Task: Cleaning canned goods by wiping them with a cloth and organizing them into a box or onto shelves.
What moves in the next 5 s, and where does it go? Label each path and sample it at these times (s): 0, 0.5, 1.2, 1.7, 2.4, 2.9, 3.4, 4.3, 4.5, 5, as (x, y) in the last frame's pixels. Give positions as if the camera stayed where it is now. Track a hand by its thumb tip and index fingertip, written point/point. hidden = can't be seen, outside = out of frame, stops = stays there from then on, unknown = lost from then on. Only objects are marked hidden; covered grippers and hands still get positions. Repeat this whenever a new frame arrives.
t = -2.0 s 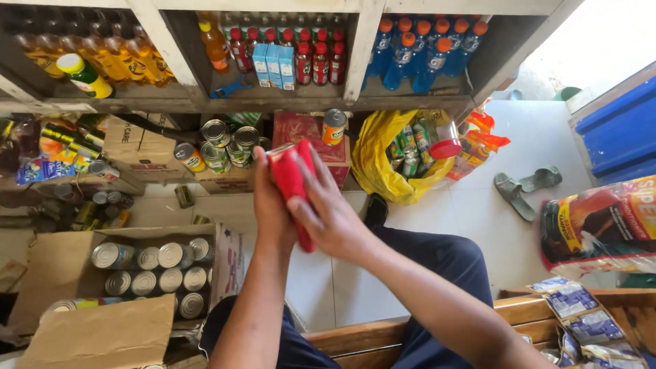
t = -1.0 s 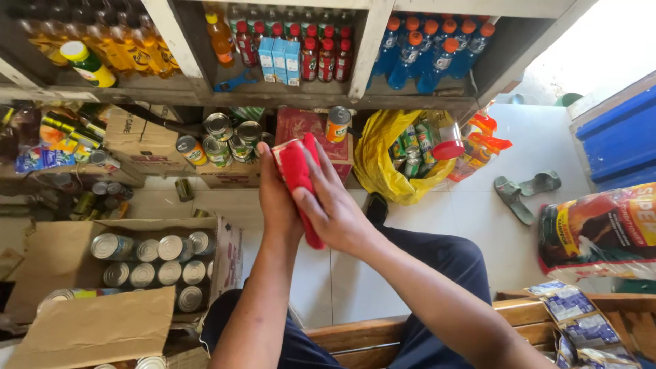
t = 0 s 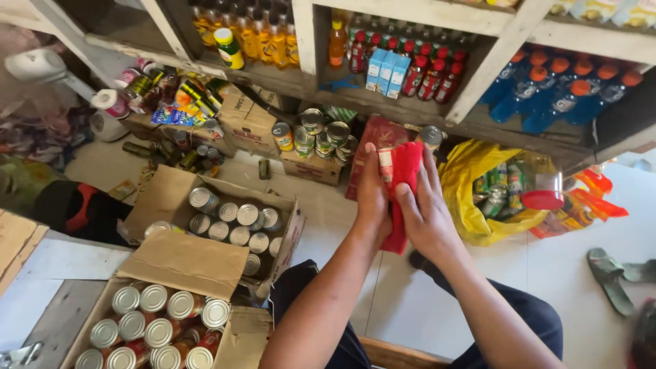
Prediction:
red cloth: (404, 190) (417, 187) (409, 185) (413, 182) (411, 180) (409, 184) (403, 188) (399, 195) (418, 180) (416, 173)
red and yellow labelled can: (387, 169) (399, 171) (397, 156) (400, 155) (395, 167) (394, 161) (389, 159) (392, 158) (399, 168) (399, 166)
left hand: (367, 141)/(391, 147) (379, 141)/(399, 141) (371, 142)/(395, 150) (374, 140)/(400, 152) (369, 144)/(394, 154) (367, 142)/(397, 150) (367, 142)/(393, 149) (365, 144)/(392, 152) (371, 145)/(399, 159) (374, 140)/(397, 151)
right hand: (394, 190)/(407, 148) (405, 184)/(418, 148) (411, 188)/(415, 159) (413, 181)/(417, 154) (411, 174)/(412, 148) (407, 182)/(411, 152) (405, 186)/(411, 153) (399, 202)/(407, 164) (415, 182)/(414, 163) (402, 170)/(415, 144)

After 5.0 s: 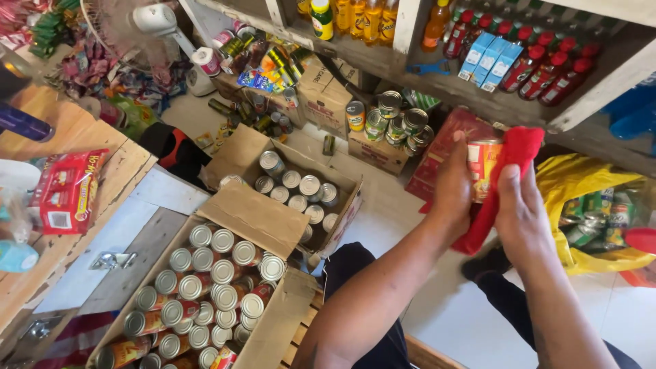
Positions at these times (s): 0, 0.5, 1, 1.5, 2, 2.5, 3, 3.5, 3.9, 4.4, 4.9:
red cloth: (506, 179) (504, 181) (500, 190) (518, 183) (516, 193) (520, 189) (519, 194) (516, 195) (528, 189) (525, 200) (527, 229)
red and yellow labelled can: (484, 169) (483, 168) (482, 170) (496, 175) (501, 171) (504, 172) (511, 165) (508, 167) (511, 173) (503, 173) (524, 191)
left hand: (463, 136)/(484, 152) (464, 131)/(489, 151) (455, 140)/(479, 145) (469, 141)/(490, 175) (508, 147)/(510, 159) (512, 149)/(518, 159) (504, 146)/(514, 154) (497, 146)/(518, 153) (496, 147)/(517, 145) (518, 158)/(525, 155) (528, 164)/(562, 156)
right hand: (492, 173)/(510, 148) (496, 169)/(511, 146) (504, 189)/(498, 177) (515, 184)/(512, 168) (519, 189)/(516, 173) (524, 189)/(518, 174) (518, 191)/(524, 167) (511, 198)/(523, 168) (527, 190)/(531, 168) (529, 197)/(531, 174) (555, 203)/(549, 174)

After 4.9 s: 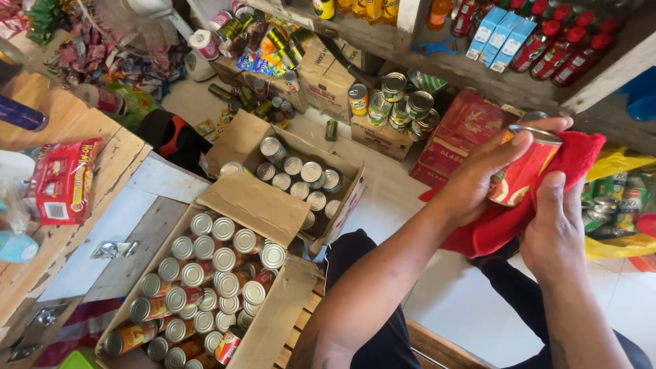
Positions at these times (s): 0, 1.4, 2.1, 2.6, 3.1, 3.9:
red cloth: (528, 205) (538, 205) (541, 169) (537, 177) (521, 185) (511, 212)
red and yellow labelled can: (523, 166) (527, 169) (515, 165) (526, 151) (523, 144) (516, 148)
left hand: (527, 137)/(564, 126) (532, 139)/(575, 128) (525, 130)/(546, 126) (525, 133)/(548, 124) (514, 129)/(539, 131) (491, 119)/(519, 135)
right hand: (557, 177)/(551, 147) (562, 187)/(563, 164) (546, 177)/(541, 158) (535, 188)/(568, 140) (525, 195)/(538, 163) (527, 200)/(525, 190)

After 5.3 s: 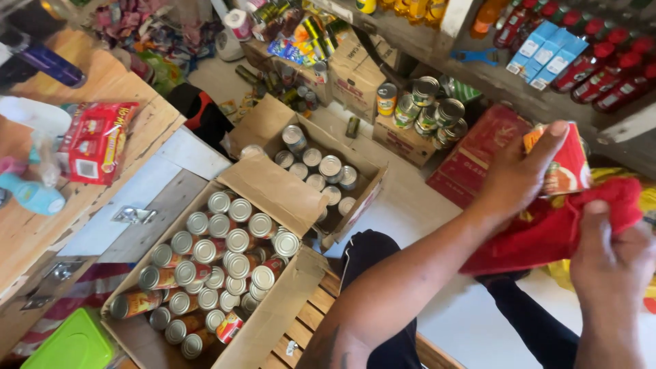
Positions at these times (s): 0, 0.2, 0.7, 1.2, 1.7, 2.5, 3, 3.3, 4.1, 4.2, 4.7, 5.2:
red cloth: (548, 228) (525, 237) (505, 262) (515, 251) (515, 257) (558, 252) (591, 234) (575, 249) (531, 273) (523, 287) (551, 332) (561, 331)
red and yellow labelled can: (562, 160) (556, 165) (563, 170) (572, 182) (571, 178) (570, 165) (585, 171) (605, 175) (556, 185) (552, 181) (590, 160) (562, 186)
left hand: (557, 133)/(558, 166) (559, 139)/(561, 163) (573, 144)/(568, 170) (592, 159)/(578, 169) (592, 166)/(578, 164) (599, 193)/(592, 134) (578, 198)/(606, 141) (576, 202)/(623, 146) (551, 210)/(566, 166) (552, 208)/(558, 165) (571, 187)/(547, 148) (531, 206)/(511, 180)
right hand: (581, 212)/(573, 226) (552, 215)/(547, 239) (545, 222)/(543, 236) (548, 230)/(547, 241) (553, 225)/(549, 235) (623, 223)/(610, 224) (610, 201)/outside (588, 205)/(600, 181) (559, 240)/(569, 233) (555, 263)/(564, 256) (610, 345)/(619, 338) (610, 341)/(613, 330)

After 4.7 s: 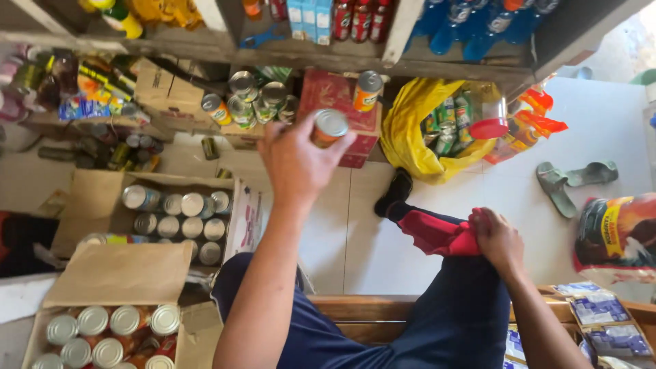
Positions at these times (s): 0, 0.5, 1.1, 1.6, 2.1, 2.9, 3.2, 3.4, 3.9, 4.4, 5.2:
red cloth: (441, 233) (444, 229) (445, 219) (449, 219) (448, 219) (449, 221) (453, 221) (446, 215) (444, 214) (431, 206) (428, 200)
red and yellow labelled can: (328, 129) (335, 146) (335, 131) (310, 105) stops
orange drink can: (367, 91) (367, 91) (367, 91) (367, 91) (367, 91) (361, 87) (368, 96) (368, 122) (337, 220) (344, 239) (346, 235)
left hand: (358, 139)/(324, 115) (358, 158)/(335, 143) (353, 141)/(335, 127) (313, 111)/(308, 94) (318, 122)/(299, 99) (376, 99)/(349, 72) (379, 104)/(358, 84) (380, 131)/(357, 113) (345, 228)/(332, 208) (352, 249)/(340, 228) (352, 244)/(348, 226)
right hand: (476, 218)/(479, 208) (473, 216)/(473, 205) (467, 213)/(468, 201) (469, 209)/(470, 198) (469, 210)/(470, 200) (469, 212)/(470, 202) (472, 207)/(473, 200) (468, 209)/(469, 200) (462, 207)/(463, 197) (449, 199)/(451, 188) (446, 189)/(448, 182)

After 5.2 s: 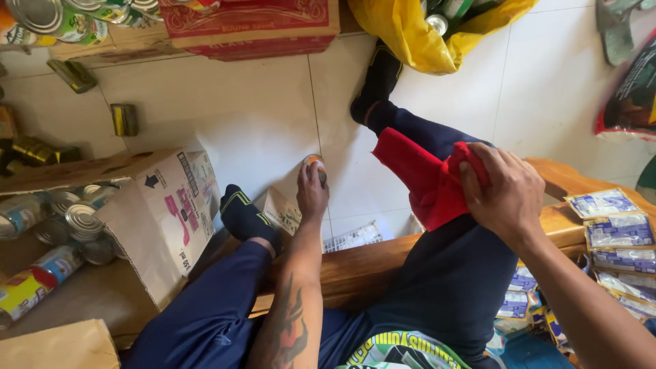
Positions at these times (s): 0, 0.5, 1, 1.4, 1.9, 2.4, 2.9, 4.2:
red cloth: (428, 179) (433, 180) (433, 184) (425, 215) (439, 194) (431, 175) (426, 164) (432, 237)
left hand: (324, 184)/(316, 163) (321, 181)/(314, 159) (321, 181)/(304, 159) (178, 186)/(185, 162) outside outside outside outside
right hand: (464, 162)/(469, 145) (470, 165)/(473, 147) (470, 164)/(473, 147) (462, 193)/(468, 175) (485, 170)/(476, 167) (471, 148)/(462, 148) (466, 137)/(463, 138) (476, 227)/(471, 206)

